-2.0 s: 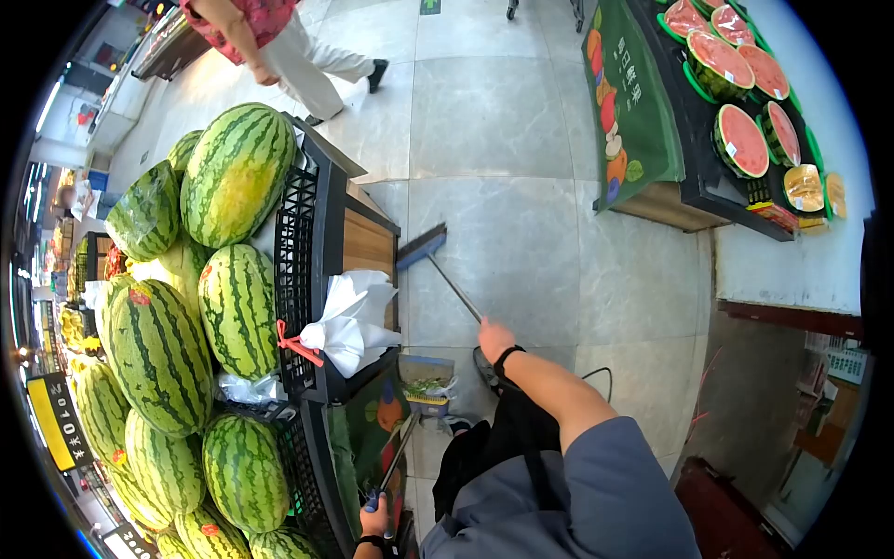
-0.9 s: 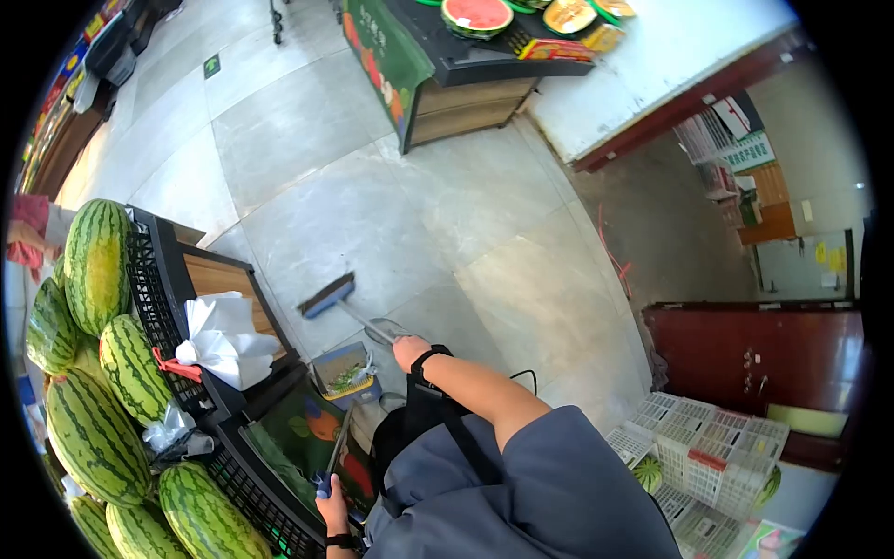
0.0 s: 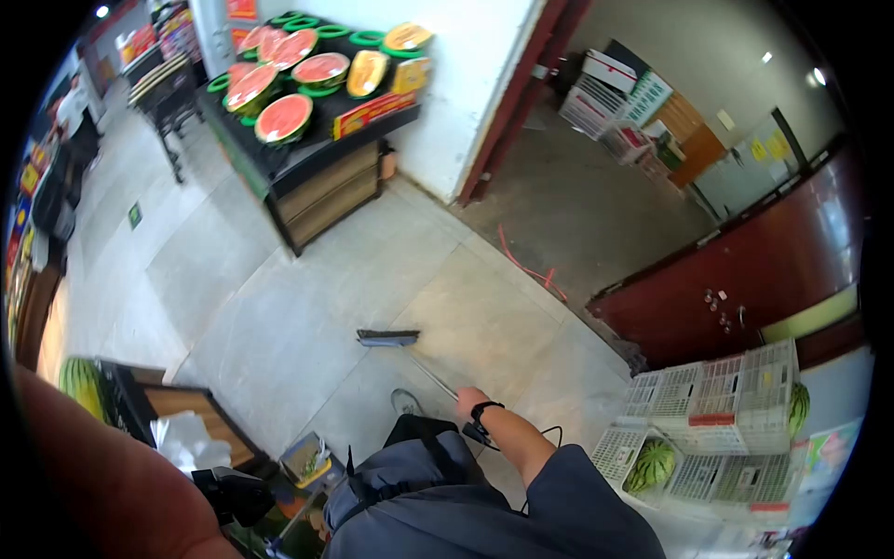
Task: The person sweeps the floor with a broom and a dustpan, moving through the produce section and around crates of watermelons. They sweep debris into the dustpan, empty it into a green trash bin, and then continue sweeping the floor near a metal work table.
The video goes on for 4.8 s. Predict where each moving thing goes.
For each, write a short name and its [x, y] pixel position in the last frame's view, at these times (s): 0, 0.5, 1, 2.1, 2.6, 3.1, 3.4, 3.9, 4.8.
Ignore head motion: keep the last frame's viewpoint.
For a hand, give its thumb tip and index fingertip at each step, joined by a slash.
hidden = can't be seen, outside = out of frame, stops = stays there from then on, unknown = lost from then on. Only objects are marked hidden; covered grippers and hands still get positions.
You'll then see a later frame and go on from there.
blue broom with metal handle: [422, 366] [477, 350] [460, 297] [441, 199] [443, 213] [445, 230] [495, 245] [494, 285] [622, 369]
right hand: [457, 401]/[460, 398] [494, 399]/[496, 400] [467, 342]/[471, 345] [451, 239]/[456, 245] unknown

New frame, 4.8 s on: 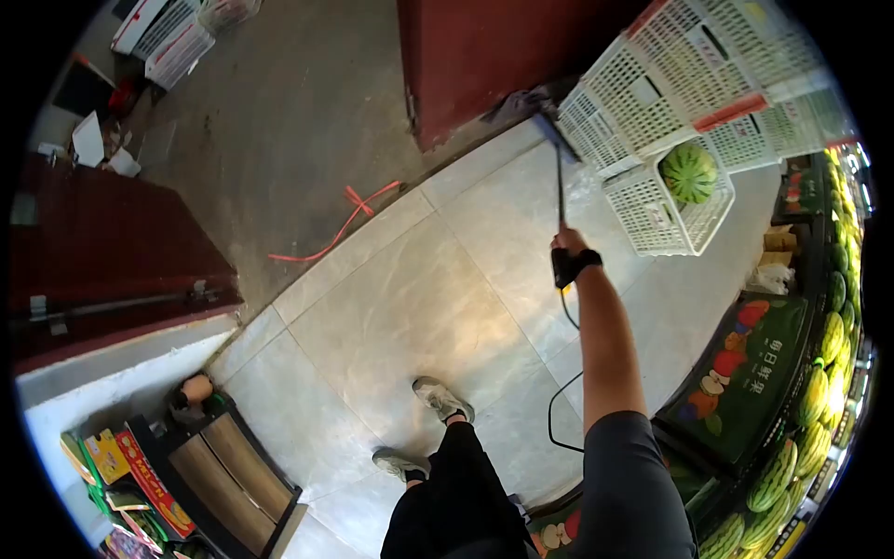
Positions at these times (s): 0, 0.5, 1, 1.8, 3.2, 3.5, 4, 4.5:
blue broom with metal handle: [560, 193] [525, 245] [453, 441] [440, 472] [378, 489] [338, 505] [287, 503] [341, 528]
blue long-handled dustpan with yellow comb: hidden hidden [478, 556] outside [336, 531] [343, 548] outside outside
left hand: [410, 528]/[407, 529] [423, 548]/[428, 553] outside outside outside outside outside outside
right hand: [555, 219]/[553, 238] [550, 298]/[557, 327] [513, 458]/[528, 471] [492, 474]/[519, 470] [428, 500]/[456, 504] [378, 518]/[399, 517] [314, 506]/[312, 497] [376, 547]/[369, 536]

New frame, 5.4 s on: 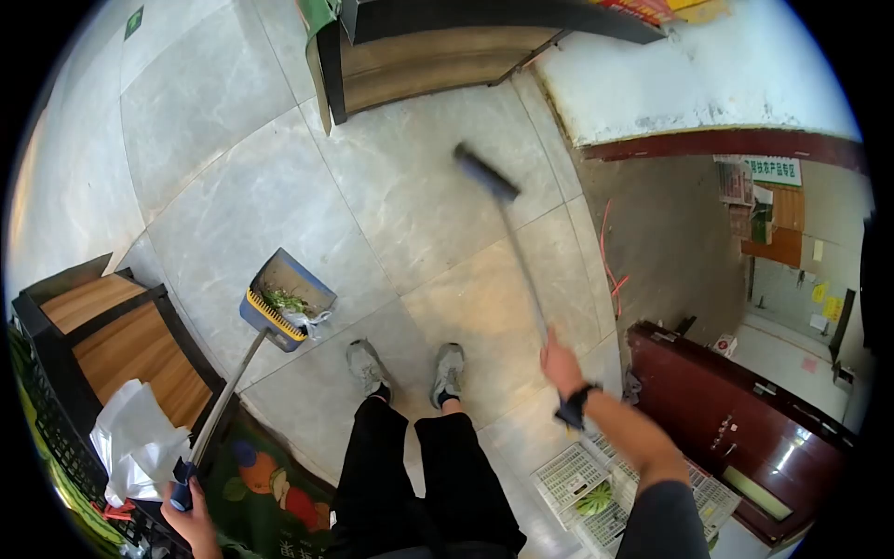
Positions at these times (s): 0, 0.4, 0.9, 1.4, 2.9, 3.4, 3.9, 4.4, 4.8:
blue broom with metal handle: [520, 259] [478, 281] [457, 231] [498, 353] [265, 442] [436, 459] [470, 425] [487, 419] [515, 448]
blue long-handled dustpan with yellow comb: [281, 309] [265, 320] [262, 338] [296, 385] [319, 553] [330, 546] [336, 535] [377, 516] [394, 501]
left hand: [187, 478]/[180, 485] [190, 483]/[182, 493] [188, 482]/[185, 498] [293, 547]/outside outside outside outside outside outside
right hand: [542, 349]/[550, 330] [539, 390]/[541, 369] [507, 323]/[510, 296] [579, 419]/[579, 399] [320, 451]/[319, 439] [532, 484]/[524, 471] [555, 469]/[555, 456] [540, 469]/[545, 456] [568, 492]/[572, 488]

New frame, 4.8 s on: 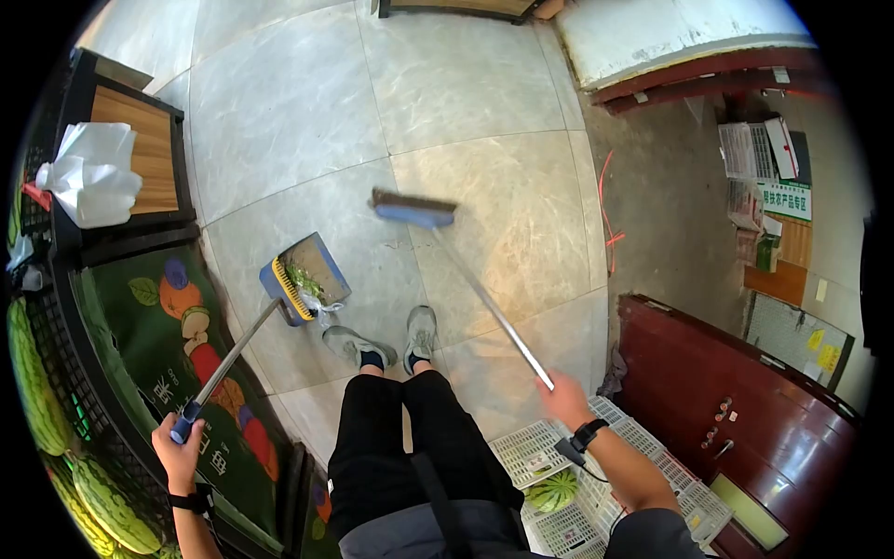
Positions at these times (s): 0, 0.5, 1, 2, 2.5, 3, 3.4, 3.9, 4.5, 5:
blue broom with metal handle: [475, 285] [536, 202] [450, 329] [375, 347] [350, 334] [325, 358] [388, 385] [495, 465] [511, 440] [436, 383]
blue long-handled dustpan with yellow comb: [296, 285] [310, 285] [265, 285] [237, 228] [221, 236] [215, 247] [283, 263] [426, 313] [406, 304] [405, 299]
left hand: [197, 422]/[179, 435] [198, 418]/[181, 433] [192, 415]/[173, 423] [160, 274]/[134, 273] [155, 276]/[132, 276] [156, 279]/[134, 277] [159, 299]/[131, 296] [258, 345]/[225, 343] [230, 329]/[204, 328] [238, 332]/[205, 335]
right hand: [540, 378]/[547, 378] [529, 244]/[530, 265] [481, 419]/[486, 439] [382, 395]/[379, 419] [398, 412]/[400, 440] [351, 403]/[357, 427] [414, 464]/[413, 485] [480, 491]/[465, 504] [492, 473]/[478, 495] [434, 442]/[428, 466]

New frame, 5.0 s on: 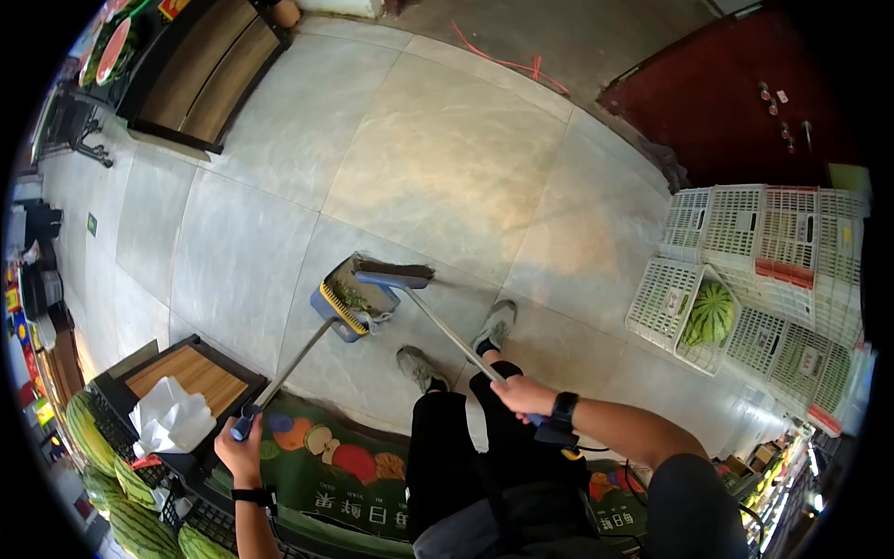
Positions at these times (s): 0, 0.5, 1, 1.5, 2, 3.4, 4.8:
blue broom with metal handle: [450, 333] [491, 346] [438, 347] [477, 351] [425, 359] [527, 362] [677, 329]
blue long-handled dustpan with yellow comb: [346, 303] [339, 320] [333, 329] [323, 330] [307, 334] [370, 328] [704, 213]
left hand: [257, 416]/[243, 431] [254, 415]/[240, 429] [255, 419]/[241, 438] [250, 441]/[240, 456] [240, 438]/[230, 452] [267, 445]/[253, 452] [696, 166]/[689, 146]
right hand: [492, 382]/[509, 405] [508, 402]/[513, 424] [495, 409]/[510, 430] [497, 394]/[509, 416] [491, 412]/[506, 429] [564, 442]/[565, 455] [667, 382]/[656, 391]

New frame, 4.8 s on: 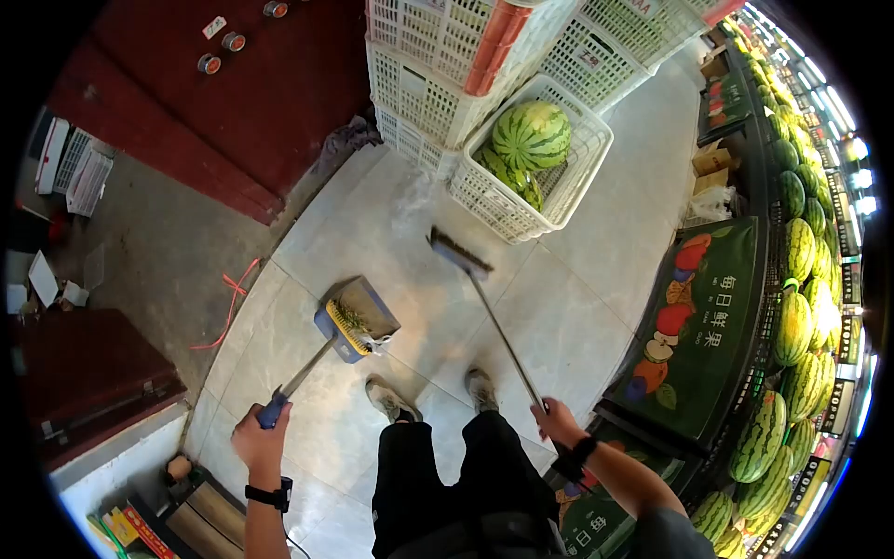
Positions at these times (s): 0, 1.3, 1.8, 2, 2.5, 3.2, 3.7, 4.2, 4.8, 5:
blue broom with metal handle: [499, 330] [461, 288] [408, 270] [415, 249] [405, 265] [408, 213] [477, 307] [478, 249] [511, 337] [506, 316]
blue long-handled dustpan with yellow comb: [349, 324] [343, 307] [336, 307] [328, 307] [307, 312] [342, 301] [375, 299] [402, 304] [402, 309] [398, 312]
clear crumpled plastic bag: [415, 205] [347, 196] [305, 195] [315, 194] stops
left hand: [286, 406]/[267, 421] [281, 389]/[260, 408] [278, 388]/[258, 408] [278, 390]/[257, 408] [277, 396]/[258, 413] [278, 392]/[259, 408] [274, 390]/[259, 404] [281, 386]/[266, 396] stops
right hand: [533, 408]/[538, 413] [507, 386]/[515, 390] [446, 349]/[455, 352] [445, 328]/[455, 336] [423, 333]/[428, 336] [449, 263]/[454, 268] [532, 384]/[535, 383] [516, 315]/[520, 320] [553, 422]/[560, 433] [545, 402]/[552, 413]

